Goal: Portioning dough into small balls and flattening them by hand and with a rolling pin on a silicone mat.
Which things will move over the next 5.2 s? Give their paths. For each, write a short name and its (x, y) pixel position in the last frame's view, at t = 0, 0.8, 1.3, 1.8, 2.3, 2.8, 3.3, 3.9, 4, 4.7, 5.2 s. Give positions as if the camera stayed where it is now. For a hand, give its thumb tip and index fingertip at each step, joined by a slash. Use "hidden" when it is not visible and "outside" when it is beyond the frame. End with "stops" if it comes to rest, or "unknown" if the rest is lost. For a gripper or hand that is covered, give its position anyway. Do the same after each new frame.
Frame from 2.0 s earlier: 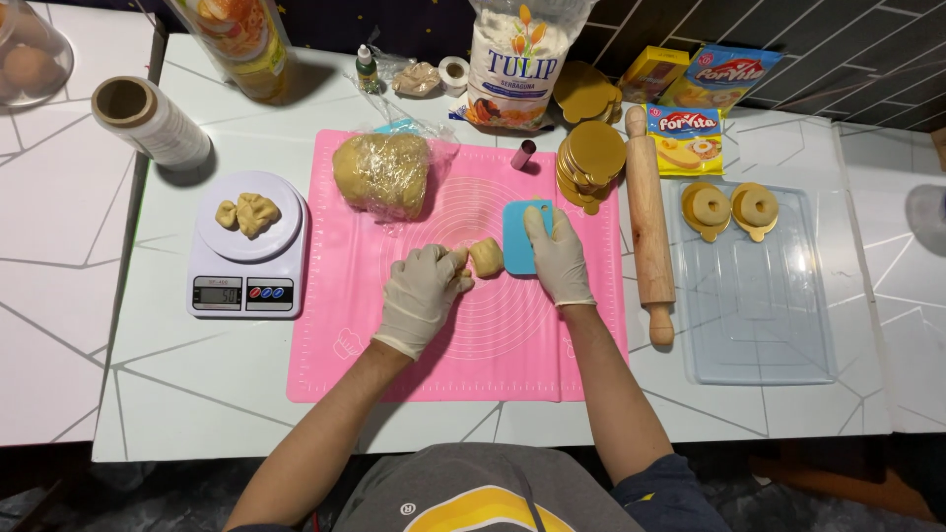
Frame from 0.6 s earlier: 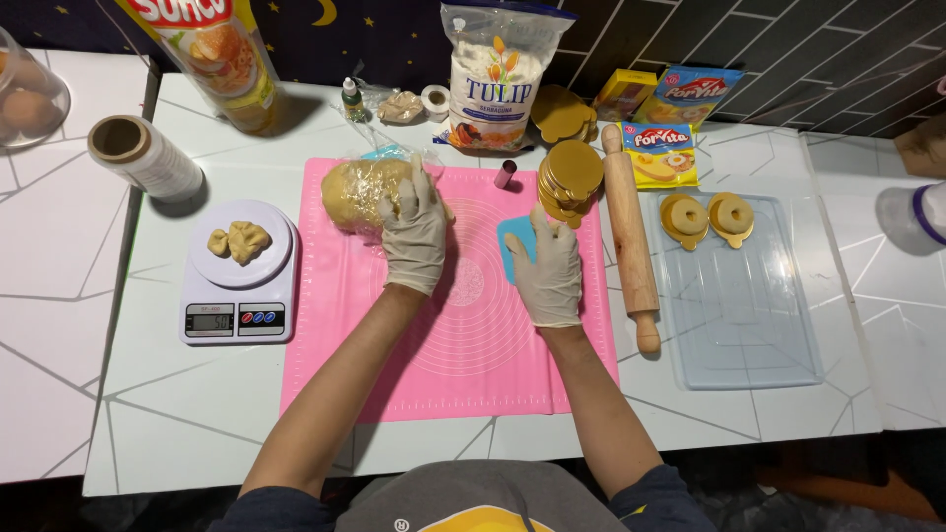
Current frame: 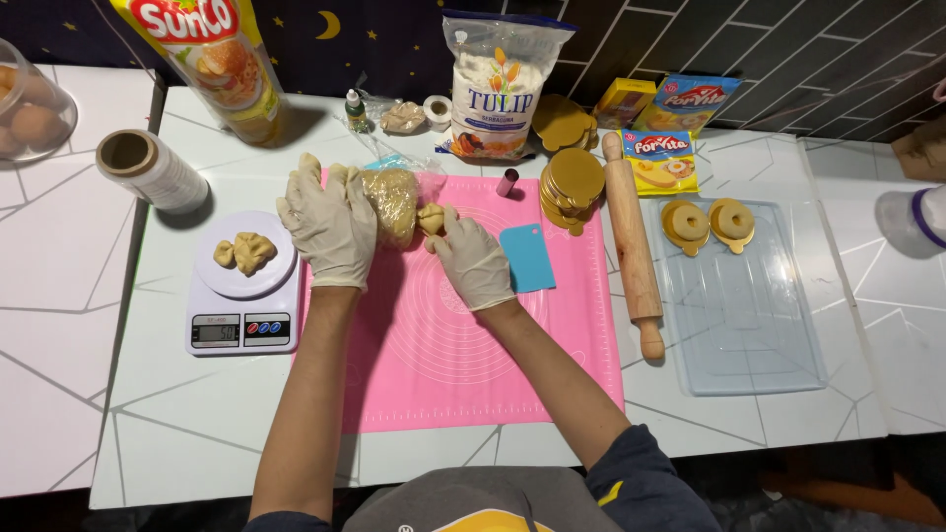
weighed dough portion: (247, 253) (247, 253) (247, 253) (247, 253) (247, 253) (247, 253) (247, 253) (241, 243) (243, 242) (332, 251) (471, 288)
left hand: (357, 173)/(346, 178) (397, 206)/(380, 183) (437, 226)/(421, 228) (445, 268)/(446, 256) (454, 255)/(443, 210) (438, 251)/(427, 220) (301, 232)/(236, 216) (261, 241)/(223, 242) (260, 242)/(224, 241) (340, 243)/(348, 235) (469, 284)/(459, 279)
right hand: (427, 240)/(443, 204) (447, 228)/(461, 200) (447, 239)/(444, 227) (440, 197)/(445, 198) (435, 190)/(454, 176) (427, 241)/(418, 179) (421, 232)/(421, 196) (469, 278)/(484, 254) (450, 275)/(473, 229) (471, 245)/(496, 205) (510, 261)/(521, 236)

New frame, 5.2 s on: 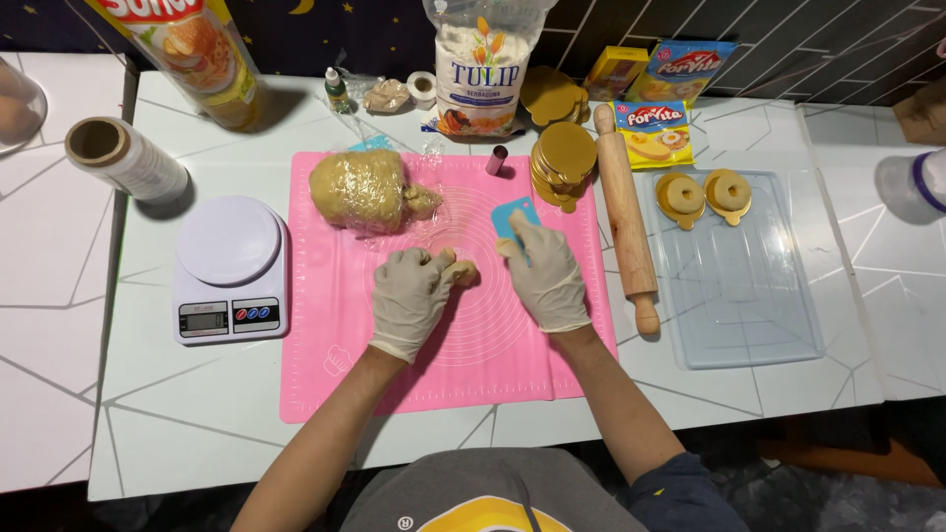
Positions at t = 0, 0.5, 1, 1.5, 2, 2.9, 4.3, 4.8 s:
wooden rolling pin: (625, 214) (625, 214) (625, 214) (625, 214) (625, 214) (625, 214) (626, 209) (598, 182)
left hand: (457, 268)/(446, 263) (460, 289)/(447, 269) (448, 301)/(450, 289) (468, 299)/(458, 276) (462, 284)/(455, 259) (439, 285)/(445, 258) (478, 291)/(474, 255) (494, 298)/(459, 287)
right hand: (498, 243)/(508, 217) (470, 275)/(459, 258) (462, 297)/(460, 262) (460, 297)/(460, 268) (455, 289)/(453, 262) (461, 307)/(465, 281) (602, 230)/(659, 214) (562, 241)/(607, 215)

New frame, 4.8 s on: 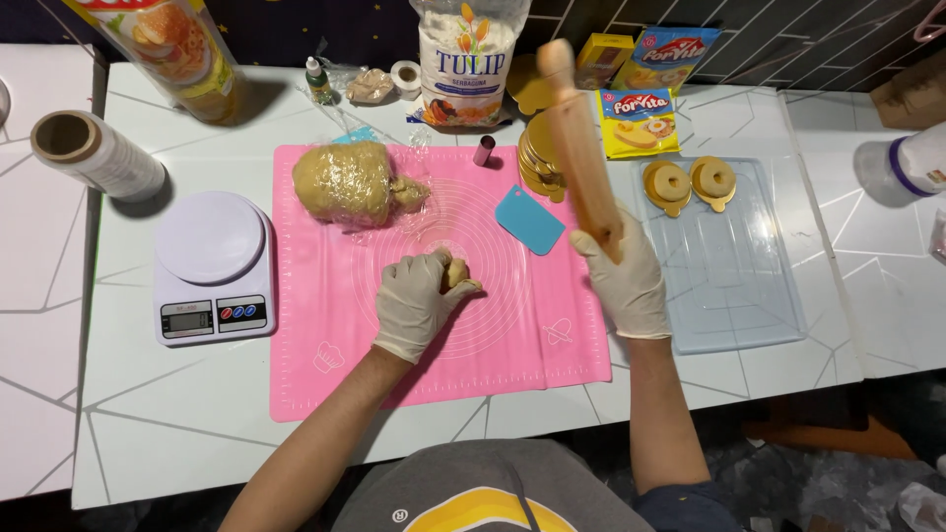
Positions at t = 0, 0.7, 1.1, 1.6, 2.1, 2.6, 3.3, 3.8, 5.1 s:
wooden rolling pin: (587, 170) (475, 233) (450, 272) (446, 282) (444, 260) (445, 300) (443, 312) (442, 285) (446, 265)
weighed dough portion: (457, 273) (435, 278) stops
left hand: (485, 290)/(449, 280) (428, 267)/(434, 260) (417, 263)/(413, 228) (416, 293)/(404, 258) (415, 247)/(395, 244) (409, 311)/(404, 278) (411, 318)/(401, 295) (407, 273)/(392, 276) (428, 265)/(411, 209)
right hand: (551, 231)/(596, 203) (503, 278)/(524, 237) (471, 283)/(467, 244) (463, 300)/(467, 252) (467, 238)/(468, 224) (469, 308)/(470, 267) (467, 320)/(486, 276) (467, 264)/(473, 228) (474, 243)/(486, 220)

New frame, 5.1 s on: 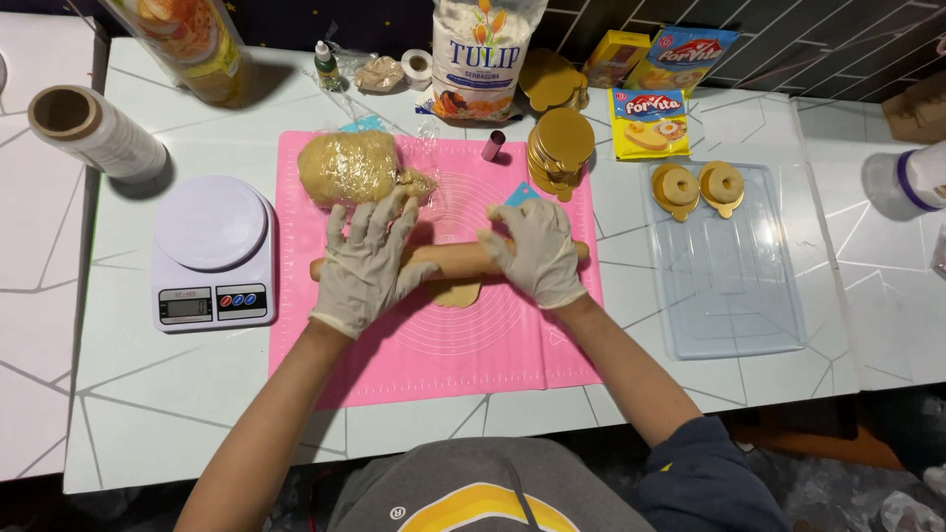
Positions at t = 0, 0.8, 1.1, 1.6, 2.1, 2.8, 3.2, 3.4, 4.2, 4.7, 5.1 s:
wooden rolling pin: (451, 262) (453, 281) (448, 238) (450, 286) (448, 251) (445, 242) (448, 284) (447, 295) (446, 287) (478, 256) (631, 191)
left hand: (431, 260)/(417, 203) (426, 295)/(423, 243) (429, 204)/(418, 151) (419, 307)/(420, 257) (425, 232)/(418, 182) (422, 211)/(414, 161) (421, 300)/(416, 248) (422, 324)/(416, 272) (414, 305)/(417, 260) (438, 324)/(452, 302) (439, 254)/(425, 231)
right hand: (479, 240)/(492, 217) (482, 291)/(501, 243) (486, 198)/(492, 160) (480, 301)/(498, 257) (479, 227)/(489, 187) (478, 209)/(484, 173) (471, 297)/(491, 250) (467, 318)/(489, 266) (462, 306)/(480, 254) (489, 295)/(512, 255) (607, 216)/(638, 215)

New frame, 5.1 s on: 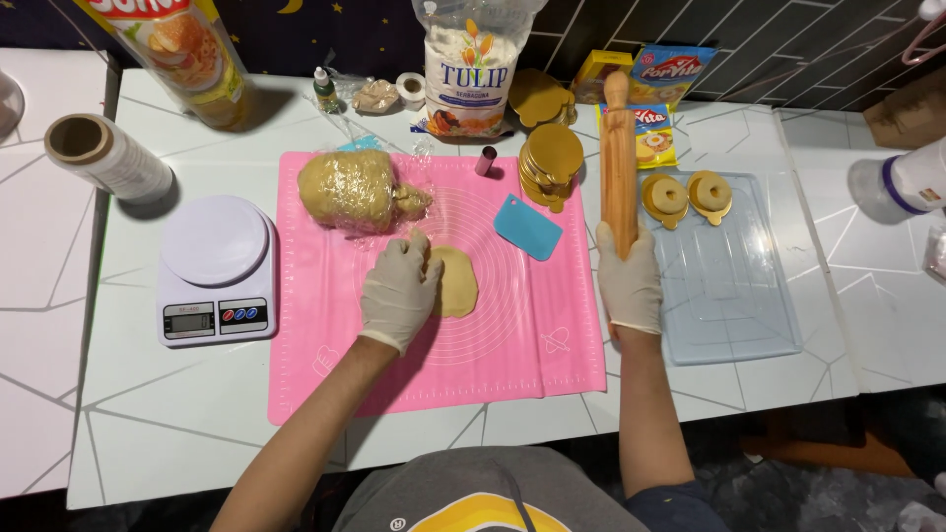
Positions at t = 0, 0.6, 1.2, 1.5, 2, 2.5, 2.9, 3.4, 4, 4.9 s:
weighed dough portion: (452, 281) (450, 279) (457, 279) (467, 257) (475, 247) (481, 262) (480, 268) (444, 230) (464, 236) (448, 272)
left hand: (436, 265)/(422, 243) (441, 257)/(432, 255) (446, 254)/(441, 233) (455, 269)/(455, 267) (452, 247)/(452, 252) (458, 265)/(454, 275) (478, 314)/(480, 310) (461, 257)/(480, 248) (462, 276)/(433, 226) (468, 312)/(466, 259)
right hand: (598, 224)/(629, 223) (589, 236)/(647, 218) (457, 268)/(460, 265) (465, 238)/(464, 236) (481, 227)/(480, 229) (475, 243)/(479, 249) (467, 244)/(467, 245) (458, 267)/(460, 226) (476, 244)/(475, 228) (448, 288)/(447, 288)

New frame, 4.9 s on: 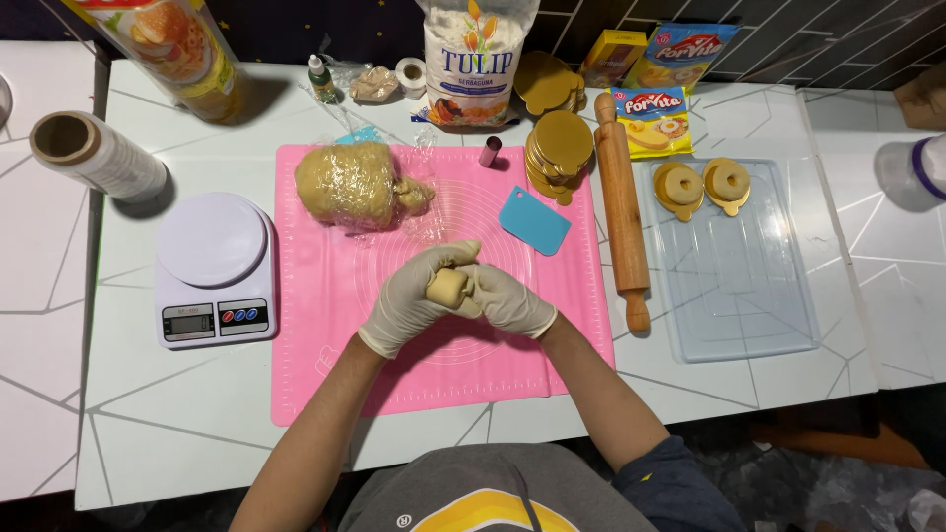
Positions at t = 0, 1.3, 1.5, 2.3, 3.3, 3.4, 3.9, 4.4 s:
weighed dough portion: (449, 288) (439, 262) (445, 261) (458, 269) (438, 250) (441, 253) (463, 252) (451, 274)
left hand: (473, 313)/(471, 257) (453, 273)/(439, 247) (453, 272)/(441, 224) (471, 301)/(456, 210) (464, 258)/(448, 226) (450, 265)/(445, 245) (464, 279)/(444, 218) (487, 284)/(454, 222)
right hand: (452, 289)/(451, 288) (432, 282)/(438, 230) (434, 284)/(442, 229) (456, 283)/(444, 283) (442, 276)/(456, 225) (445, 275)/(456, 224) (454, 276)/(461, 231) (444, 287)/(450, 264)

